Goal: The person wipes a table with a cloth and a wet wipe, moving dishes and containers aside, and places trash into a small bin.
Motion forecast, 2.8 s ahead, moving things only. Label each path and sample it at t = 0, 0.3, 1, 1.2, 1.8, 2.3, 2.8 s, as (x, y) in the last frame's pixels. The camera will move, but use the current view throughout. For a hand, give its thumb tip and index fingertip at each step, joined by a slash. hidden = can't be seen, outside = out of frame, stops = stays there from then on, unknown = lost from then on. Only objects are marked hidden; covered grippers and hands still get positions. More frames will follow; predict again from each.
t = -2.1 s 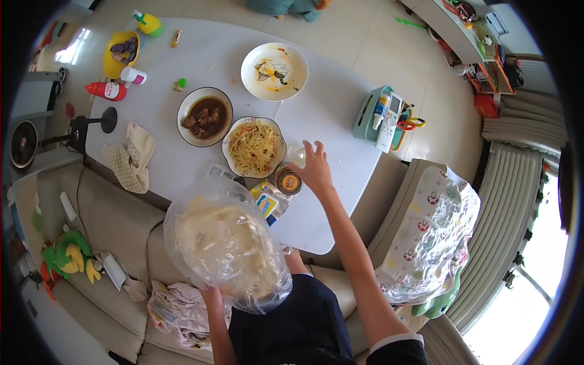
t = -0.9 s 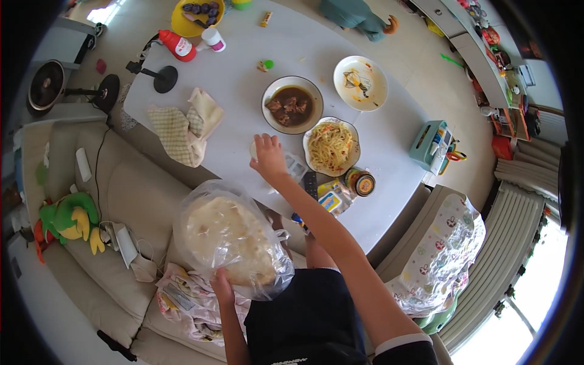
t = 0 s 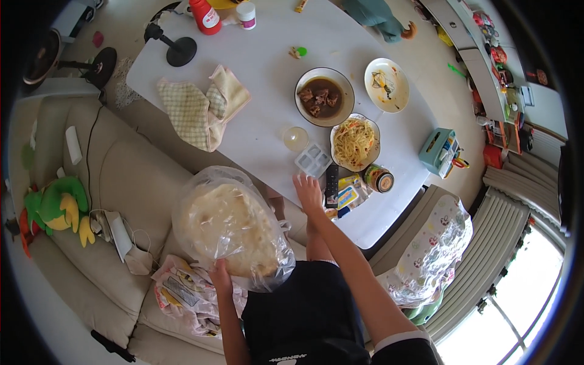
flatbread in clear plastic bag: (232, 229) (234, 226) (260, 229) (285, 232) (299, 228) (303, 227) (308, 224)
white wet wipe: (299, 177) (303, 168) (365, 222) (358, 216) (359, 208) (363, 198) (365, 188)
left hand: (222, 260)/(222, 257) (219, 256)/(219, 253) (240, 259)/(235, 252) (264, 258)/(258, 251) (281, 249)/(269, 243) (286, 249)/(278, 241) (289, 246)/(283, 240)
right hand: (301, 187)/(298, 176) (304, 179)/(303, 173) (376, 228)/(376, 227) (362, 224)/(370, 219) (353, 213)/(361, 208) (364, 203)/(367, 197) (356, 199)/(362, 186)

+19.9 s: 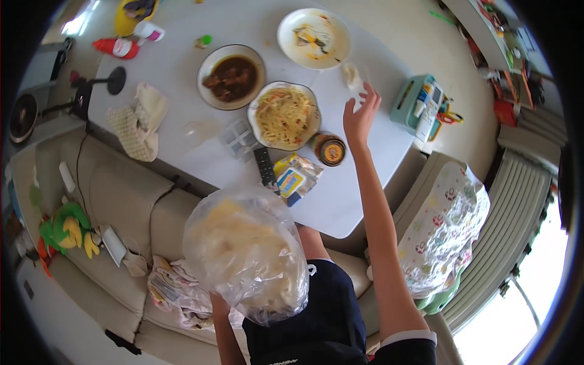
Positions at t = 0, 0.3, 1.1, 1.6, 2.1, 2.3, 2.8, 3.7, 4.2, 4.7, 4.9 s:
flatbread in clear plastic bag: hidden (245, 255) (244, 252) (201, 250) (237, 237) (239, 240) (265, 248) (327, 249) (366, 218) (377, 167) (380, 167)
green checked and cream cloth: (139, 122) (139, 122) (145, 133) (263, 251) (336, 219) (332, 212) (361, 180) (406, 148) (386, 219) (356, 243) (362, 241)
right hand: (352, 101)/(363, 85) (224, 146)/(208, 136) (163, 139)/(151, 131) (271, 262)/(287, 249) (312, 220)/(326, 208) (310, 215)/(323, 203) (338, 180)/(351, 168) (387, 145)/(407, 142) (376, 226)/(390, 222) (345, 248)/(360, 242) (351, 247)/(365, 241)

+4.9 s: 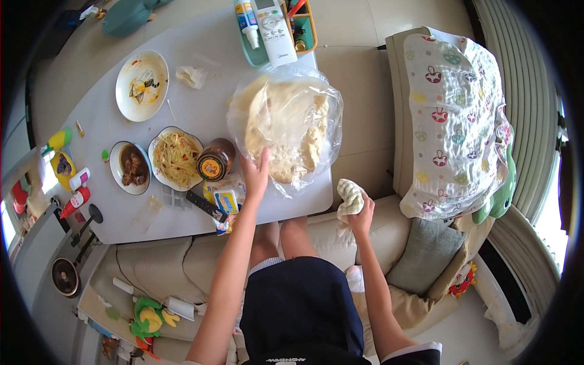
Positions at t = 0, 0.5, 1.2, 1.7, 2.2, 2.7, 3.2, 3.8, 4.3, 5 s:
green checked and cream cloth: (349, 200) (297, 215) (211, 250) (184, 229) (198, 215) (194, 226) (187, 238) (199, 225) (200, 227) (193, 236)
yellow and blue wet wipe pack: (224, 200) (224, 200) (224, 200) (221, 204) (297, 212) (294, 207) stops
black remote control: (206, 206) (206, 206) (206, 206) (206, 206) (206, 206) (206, 206) (214, 217) (295, 123) (288, 139) (288, 139)
left hand: (265, 151)/(258, 147) (259, 223)/(252, 212) (204, 255)/(196, 245) (185, 230)/(175, 224) (202, 217)/(186, 209) (193, 230)/(180, 223) (188, 242)/(175, 237) (198, 230)/(185, 225) (199, 229)/(188, 225) (190, 243)/(181, 240)
right hand: (348, 209)/(360, 193) (299, 218)/(311, 201) (233, 231)/(237, 217) (239, 194)/(253, 186) (308, 205)/(312, 199) (241, 215)/(239, 207) (231, 216)/(228, 206) (289, 132)/(308, 129) (268, 72)/(280, 72) (223, 176)/(228, 170)

